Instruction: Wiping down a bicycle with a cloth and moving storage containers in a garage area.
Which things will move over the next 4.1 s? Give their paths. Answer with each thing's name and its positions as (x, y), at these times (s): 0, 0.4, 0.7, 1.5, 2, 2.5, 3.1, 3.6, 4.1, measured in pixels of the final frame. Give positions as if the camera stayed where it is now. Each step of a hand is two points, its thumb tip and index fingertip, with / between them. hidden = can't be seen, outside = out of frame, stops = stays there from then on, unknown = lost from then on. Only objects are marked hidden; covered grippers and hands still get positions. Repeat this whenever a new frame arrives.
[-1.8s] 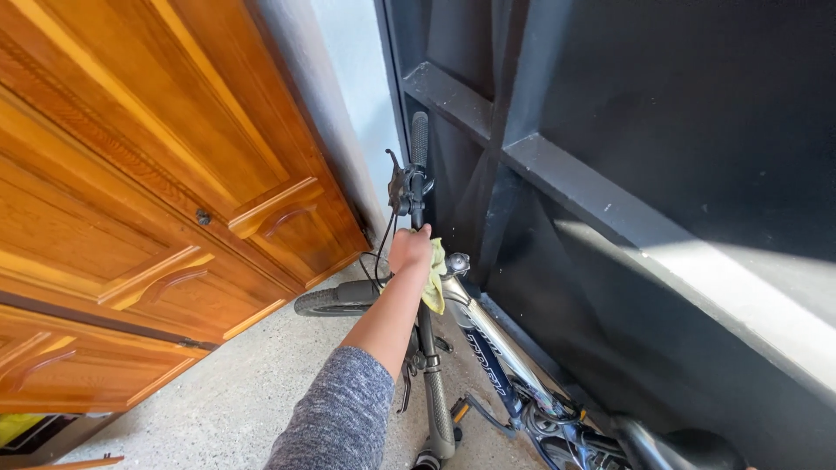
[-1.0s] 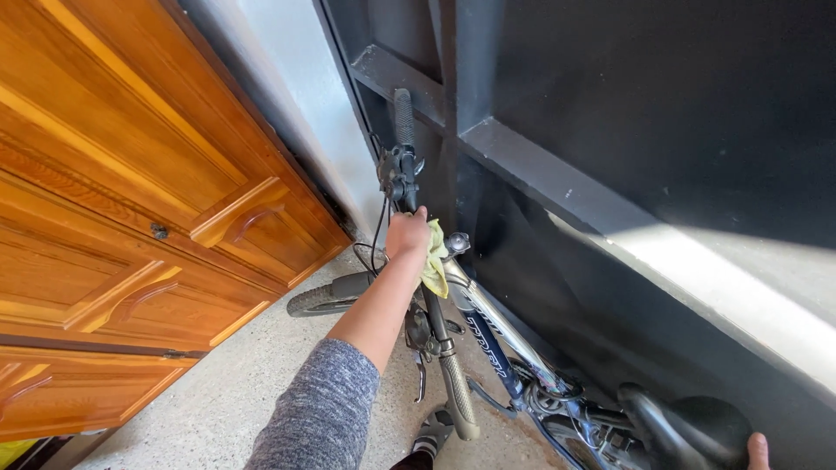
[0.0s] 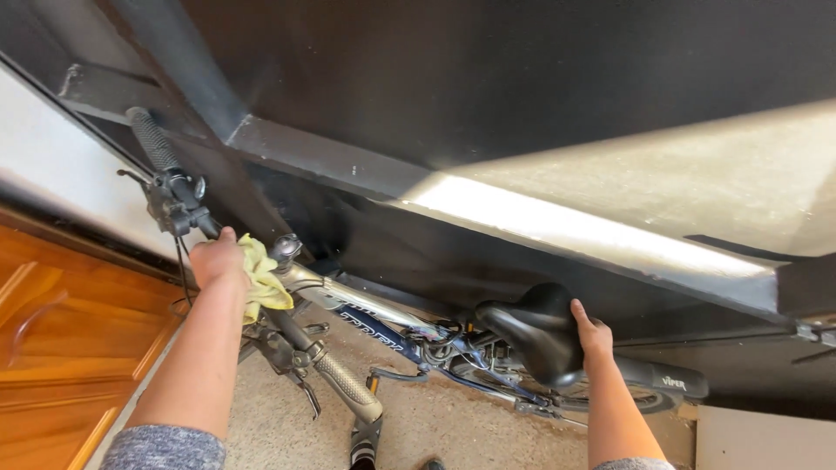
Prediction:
yellow-green cloth: (263, 277) (264, 274) (266, 281) (369, 334) (384, 362) (323, 343) (272, 327) (234, 328) (167, 260)
left hand: (235, 228)/(232, 250) (246, 233)/(238, 245) (243, 234)/(238, 244) (331, 346)/(327, 320) (292, 374)/(299, 361) (246, 406)/(237, 412) (86, 458)/(69, 469) (76, 436)/(70, 442) (112, 415)/(121, 423)
right hand: (566, 296)/(578, 320) (566, 313)/(588, 325) (556, 332)/(584, 328) (362, 324)/(369, 304) (381, 376)/(385, 345) unknown

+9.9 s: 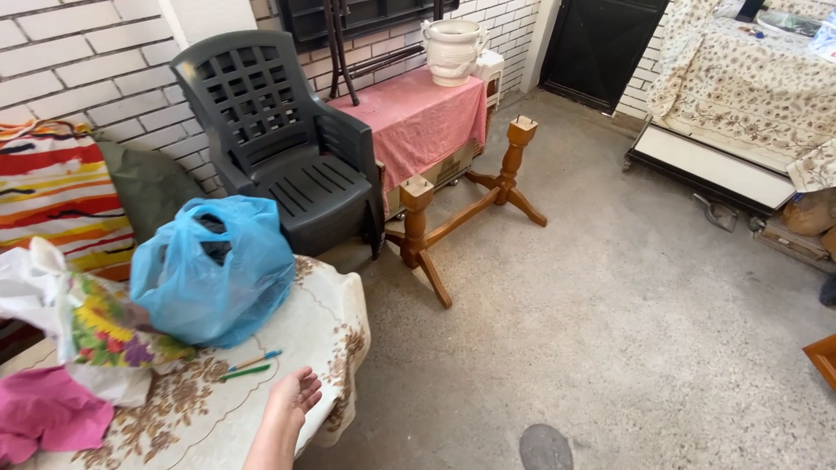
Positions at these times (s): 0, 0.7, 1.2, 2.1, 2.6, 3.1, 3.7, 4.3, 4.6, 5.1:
yellow-green cloth: hidden (586, 287) (543, 233) (535, 173) (563, 133) (555, 129) (518, 103) (519, 75) (511, 56) (496, 38)
left hand: (308, 369)/(313, 372) (455, 251)/(456, 249) (469, 195)/(470, 196) (445, 147)/(445, 151) (471, 111)/(470, 115) (453, 121)/(453, 125) (431, 99)/(431, 105) (403, 80)/(402, 88) (395, 73)/(394, 79) (421, 32)/(419, 36)

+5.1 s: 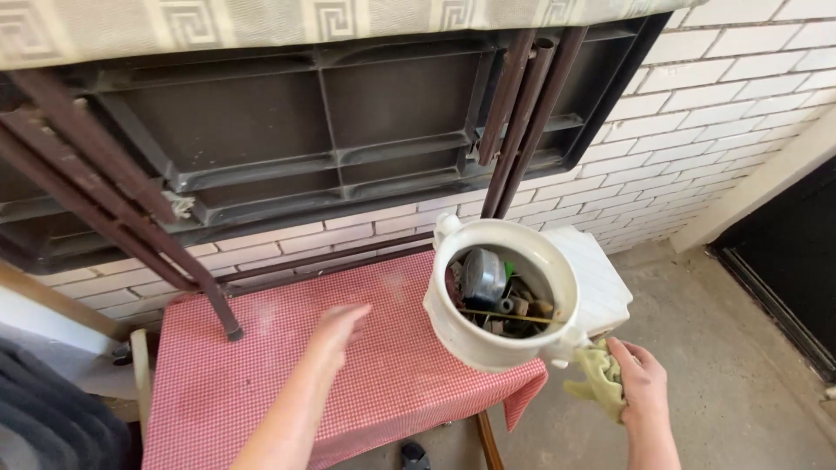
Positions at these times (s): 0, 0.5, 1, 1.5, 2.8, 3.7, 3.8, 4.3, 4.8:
yellow-green cloth: (598, 376) (586, 324) (576, 329) hidden (259, 351) (254, 359) (247, 358) (424, 410) outside
white ceramic pot with tools: (502, 294) (503, 297) (506, 299) (381, 320) (162, 374) (154, 376) (150, 374) (130, 379) (160, 347)
left hand: (371, 310)/(370, 309) (448, 286)/(438, 287) (435, 299)/(432, 301) (308, 365)/(306, 375) (56, 440)/(50, 458) (40, 418)/(48, 431) (43, 416)/(55, 420) (60, 414)/(13, 425) (255, 325)/(236, 311)
right hand: (610, 337)/(609, 346) (559, 285)/(581, 284) (570, 298)/(581, 303) unknown

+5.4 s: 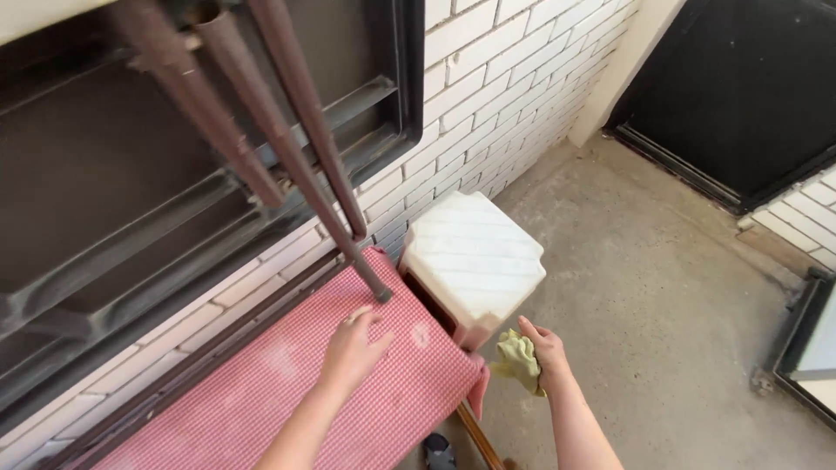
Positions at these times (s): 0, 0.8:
yellow-green cloth: (519, 359) (511, 322)
left hand: (392, 335)/(383, 319) (432, 213)/(420, 221)
right hand: (520, 319)/(523, 329) (514, 280)/(507, 297)

